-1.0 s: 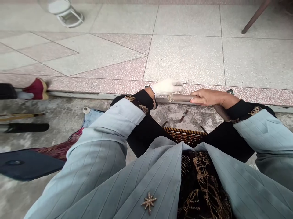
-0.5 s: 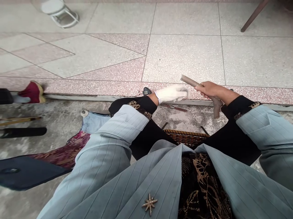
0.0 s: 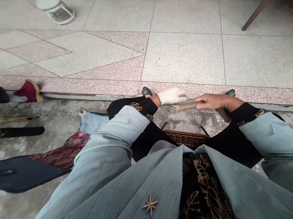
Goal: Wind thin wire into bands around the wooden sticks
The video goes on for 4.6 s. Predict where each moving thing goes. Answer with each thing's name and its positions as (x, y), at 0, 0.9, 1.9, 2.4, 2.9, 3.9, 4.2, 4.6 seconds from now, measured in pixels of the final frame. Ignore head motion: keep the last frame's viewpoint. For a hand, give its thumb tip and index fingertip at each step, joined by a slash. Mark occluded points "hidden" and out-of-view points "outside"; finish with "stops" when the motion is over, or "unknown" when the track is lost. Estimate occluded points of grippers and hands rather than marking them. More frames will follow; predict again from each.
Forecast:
forked wooden stick: (201, 105) (202, 100) (202, 101) (206, 90) (204, 102) (206, 95) (204, 106) (206, 89)
thin metal wire: (190, 100) (196, 99) (198, 101) (194, 96) (197, 95) (201, 94) (193, 101) (196, 95)
left hand: (187, 100)/(185, 101) (187, 98)/(187, 100) (189, 101)/(189, 102) (194, 99)/(195, 103) unknown
right hand: (196, 109)/(199, 110) (197, 102)/(204, 105) (198, 103)/(206, 106) (198, 90)/(203, 94) (201, 103)/(208, 107) (202, 94)/(206, 100) (196, 108)/(206, 108) (199, 87)/(204, 93)

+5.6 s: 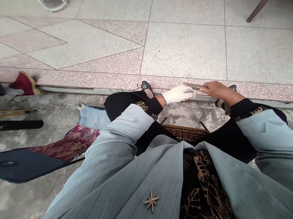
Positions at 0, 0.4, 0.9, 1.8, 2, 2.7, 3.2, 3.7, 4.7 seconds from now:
forked wooden stick: (207, 90) (209, 85) (206, 94) (206, 97) (205, 97) (207, 76) (210, 64) (204, 81) (206, 83)
thin metal wire: (196, 92) (196, 89) (198, 92) (200, 97) (198, 95) (191, 88) (184, 82) (178, 89) (180, 90)
left hand: (193, 96)/(195, 99) (192, 93)/(191, 97) (192, 93)/(192, 98) (192, 92)/(189, 95) (191, 92)/(189, 96) unknown
right hand: (198, 90)/(204, 92) (206, 82)/(205, 91) (199, 96)/(206, 98) (201, 97)/(206, 102) (197, 99)/(205, 99) (204, 72)/(204, 83) (200, 60)/(203, 70) (199, 78)/(200, 88) (198, 84)/(206, 88)

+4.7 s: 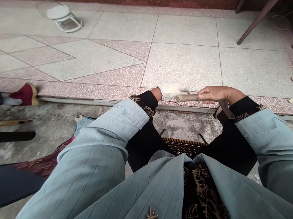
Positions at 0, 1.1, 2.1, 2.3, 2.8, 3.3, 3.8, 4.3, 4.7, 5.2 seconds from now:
forked wooden stick: (204, 97) (205, 102) (202, 96) (200, 102) (204, 86) (200, 98) (206, 84) (201, 98) (204, 89) (201, 97)
thin metal wire: (179, 103) (183, 104) (178, 103) (178, 103) (184, 100) (178, 104) (185, 100) (179, 104) (181, 102) (180, 104)
left hand: (187, 94)/(186, 95) (190, 101)/(189, 101) unknown
right hand: (196, 98)/(204, 101) (199, 104)/(209, 107) (195, 96)/(202, 102) (194, 106)/(200, 107) (196, 80)/(200, 89) (194, 100)/(203, 104) (199, 77)/(200, 87) (195, 99)/(203, 103) (194, 90)/(201, 93) (196, 96)/(202, 101)

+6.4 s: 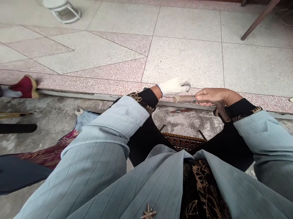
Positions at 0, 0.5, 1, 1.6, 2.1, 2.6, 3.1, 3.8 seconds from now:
forked wooden stick: (201, 99) (206, 83) (199, 99) (208, 80) (204, 96) (206, 82) (198, 99) (204, 100)
thin metal wire: (190, 94) (192, 91) (190, 94) (195, 89) (191, 93) (187, 97) (181, 101) (191, 108)
left hand: (188, 89)/(187, 91) (193, 95)/(192, 98) (188, 94)/(186, 95) (194, 95)/(194, 99) unknown
right hand: (195, 99)/(201, 104) (198, 78)/(202, 86) (194, 100)/(201, 102) (205, 68)/(202, 83) (198, 95)/(202, 103) (201, 74)/(201, 85) (194, 100)/(200, 105) (196, 95)/(200, 101)

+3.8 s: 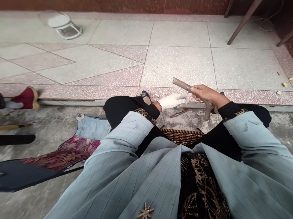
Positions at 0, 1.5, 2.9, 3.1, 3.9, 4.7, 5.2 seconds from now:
forked wooden stick: (195, 92) (197, 106) (196, 98) (193, 113) (195, 100) (199, 101) (196, 105)
thin metal wire: (185, 102) (182, 100) (184, 104) (184, 107) (185, 106) (187, 108) (186, 105)
left hand: (187, 101)/(186, 105) (180, 97)/(181, 99) (183, 108)/(184, 109) (180, 107)/(180, 108) (184, 110)/(185, 111) (184, 113)/(184, 115) (182, 109)/(182, 110)
right hand: (187, 89)/(192, 95) (193, 109)/(194, 108) (190, 94)/(190, 100) (188, 115)/(194, 116) (188, 97)/(192, 102) (191, 103)/(197, 103) (189, 105)/(196, 108)

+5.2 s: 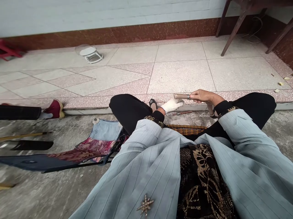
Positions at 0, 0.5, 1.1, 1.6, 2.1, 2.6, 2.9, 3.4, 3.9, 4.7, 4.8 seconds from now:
forked wooden stick: (194, 97) (200, 102) (198, 74) (195, 81) (196, 90) (196, 82) (194, 86) (199, 94) (197, 82) (197, 98) (199, 98)
thin metal wire: (186, 100) (188, 105) (182, 96) (185, 91) (185, 92) (184, 96) (182, 90) (186, 94) (186, 97) (183, 95) (183, 95)
left hand: (183, 104)/(183, 106) (186, 106)/(186, 108) (183, 93)/(185, 94) (186, 91)/(189, 93) (185, 93)/(186, 97) (183, 94)/(186, 95) (179, 91)/(179, 90) (184, 95)/(183, 96) (187, 97)/(189, 99) (180, 90)/(182, 94) (180, 92)/(182, 95)
right hand: (188, 97)/(195, 101) (193, 105)/(199, 103) (192, 69)/(194, 76) (191, 73)/(190, 83) (189, 92)/(195, 92) (191, 75)/(191, 82) (186, 83)/(189, 89) (190, 98)/(198, 96) (191, 75)/(192, 83) (191, 101)/(199, 102) (192, 103)/(199, 102)

